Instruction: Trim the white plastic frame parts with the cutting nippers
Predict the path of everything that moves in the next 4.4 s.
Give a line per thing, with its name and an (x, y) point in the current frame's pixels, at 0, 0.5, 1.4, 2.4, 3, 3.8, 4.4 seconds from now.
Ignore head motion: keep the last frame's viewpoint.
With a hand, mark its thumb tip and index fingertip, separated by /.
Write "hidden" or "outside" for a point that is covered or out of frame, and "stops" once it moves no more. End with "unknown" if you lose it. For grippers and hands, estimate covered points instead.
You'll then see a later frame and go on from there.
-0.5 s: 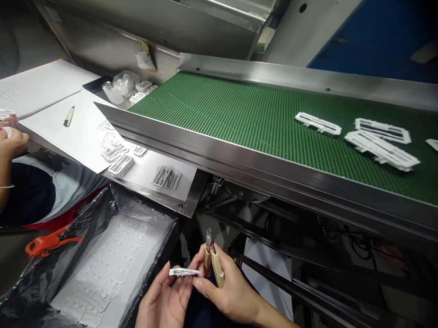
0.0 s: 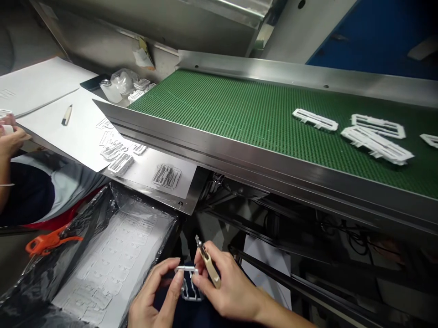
beige-handled cutting nippers: (209, 264) (209, 300) (217, 286) (223, 255) (221, 275) (225, 257) (208, 285)
white plastic frame part: (190, 282) (193, 311) (194, 325) (195, 309) (185, 315) (187, 305) (186, 269)
left hand: (181, 272)/(177, 264) (192, 289)/(191, 307) (194, 286)/(185, 308) (204, 298)/(197, 264) (187, 269)/(207, 280) (179, 264)/(195, 257) (182, 254)/(181, 253)
right hand: (198, 281)/(199, 270) outside/(201, 310) (243, 290)/(221, 274) (230, 272)/(237, 268) (242, 288)/(222, 267) (233, 270)/(237, 269) (221, 304)/(211, 279)

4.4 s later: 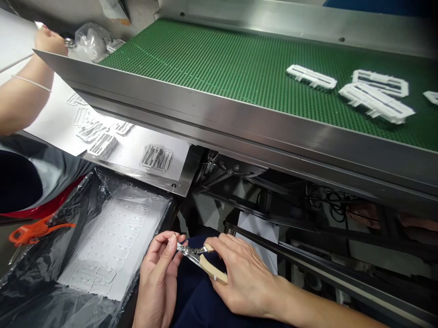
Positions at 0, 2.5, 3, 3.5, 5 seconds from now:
beige-handled cutting nippers: (204, 260) (215, 253) (216, 261) (218, 266) (228, 289)
white plastic frame part: (180, 248) hidden hidden (169, 312) (181, 287)
white plastic frame part: (311, 77) (199, 296) (198, 307) (197, 308) (201, 317)
right hand: (217, 276)/(206, 254) (205, 284)/(208, 268) (200, 298)/(200, 278) (208, 299)/(201, 279) (266, 299)/(251, 288)

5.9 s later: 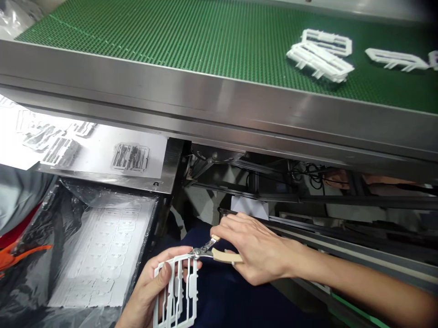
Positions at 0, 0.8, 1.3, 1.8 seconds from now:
beige-handled cutting nippers: (216, 251) (216, 250) (218, 241) (212, 247)
white plastic frame part: (163, 296) (163, 298) (166, 290) (168, 288)
white plastic frame part: (183, 291) (184, 292) (185, 276) (187, 272)
left hand: (175, 259)/(188, 249) (178, 258)/(189, 248) (169, 242)/(181, 234) (166, 240)/(180, 230)
right hand: (238, 259)/(220, 246) (240, 252)/(232, 248) (207, 263)/(212, 256) (200, 269)/(206, 261)

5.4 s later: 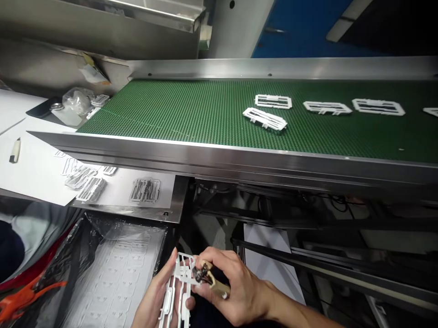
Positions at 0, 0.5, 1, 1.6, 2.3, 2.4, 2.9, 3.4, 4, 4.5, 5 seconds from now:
beige-handled cutting nippers: (211, 280) (211, 266) (203, 274) (228, 303) (233, 302) (234, 302) (235, 303) (237, 283) stops
white plastic frame part: (168, 302) (170, 303) (159, 321) (170, 311) (183, 304) (184, 302) (191, 299) (187, 290) (181, 305) (188, 310) (190, 317)
white plastic frame part: (174, 298) (172, 303) (160, 322) (170, 312) (184, 305) (184, 303) (192, 300) (188, 291) (184, 306) (191, 310) (193, 318)
white plastic frame part: (183, 290) (206, 324) outside outside outside outside outside (211, 327) (206, 311) (210, 317) (212, 324)
left hand: (184, 251)/(190, 273) (197, 295)/(198, 297) (191, 309)/(192, 324) (195, 295)/(189, 320) (205, 287)/(199, 316) (207, 285)/(201, 315) (214, 283)/(205, 310) (208, 275)/(205, 301) (196, 282)/(211, 279) (199, 288)/(217, 285) (200, 294)/(217, 291)
right hand: (200, 294)/(198, 277) (204, 300)/(203, 285) (196, 314)/(195, 296) (256, 309)/(239, 301) unknown

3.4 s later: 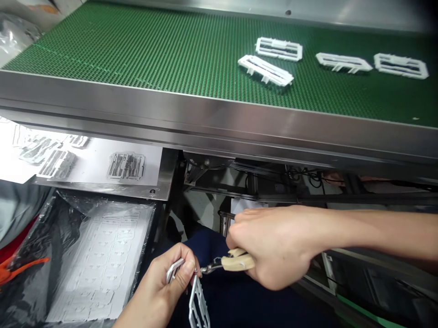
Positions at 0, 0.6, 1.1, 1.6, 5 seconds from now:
beige-handled cutting nippers: (228, 262) (223, 255) stops
white plastic frame part: (174, 270) (167, 284) (175, 289) (177, 294) (182, 292)
white plastic frame part: (174, 271) (170, 284) (178, 289) (180, 295) (187, 291)
white plastic frame part: (198, 303) (194, 286) (198, 292) (200, 297) (197, 288)
left hand: (197, 255)/(194, 278) (183, 262)/(200, 254) (187, 269)/(207, 260) (188, 273)/(206, 265) (183, 258)/(212, 281)
right hand: (260, 268)/(265, 266) (246, 262)/(227, 247) (246, 256)/(233, 249) (252, 252)/(242, 252) (246, 251)/(240, 251)

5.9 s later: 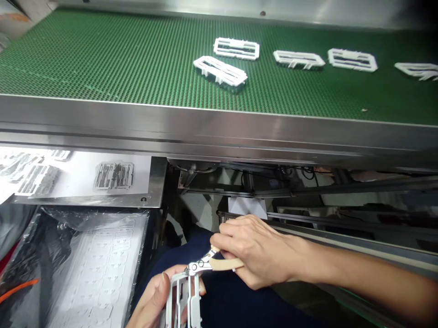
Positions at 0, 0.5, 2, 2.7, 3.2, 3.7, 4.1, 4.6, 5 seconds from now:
beige-handled cutting nippers: (213, 261) (213, 261) (203, 237) (205, 251) (205, 250) (208, 237) (178, 260) (195, 234) (188, 245)
white plastic frame part: (166, 310) (167, 311) (154, 316) (158, 318) (159, 317) (160, 314) (159, 302) (150, 313) (144, 311)
white plastic frame part: (174, 306) (174, 307) (163, 308) (166, 310) (167, 309) (169, 307) (166, 296) (157, 303) (148, 302)
white plastic frame part: (185, 300) (186, 301) (177, 295) (180, 299) (181, 298) (182, 294) (173, 285) (166, 284) (160, 278)
left hand: (169, 266)/(203, 281) (168, 267)/(200, 279) (161, 252)/(179, 245) (169, 258)/(186, 252) (170, 257)/(186, 252) (170, 253)/(186, 247) (162, 250)/(169, 235) (146, 259)/(158, 242) (174, 285)/(159, 259)
right hand: (236, 259)/(229, 256) (237, 256)/(228, 254) (205, 244)/(203, 235) (225, 246)/(218, 245) (225, 244)/(218, 243) (222, 240)/(220, 239) (169, 296)/(179, 268) (184, 253)/(192, 249) (169, 268)/(177, 260)

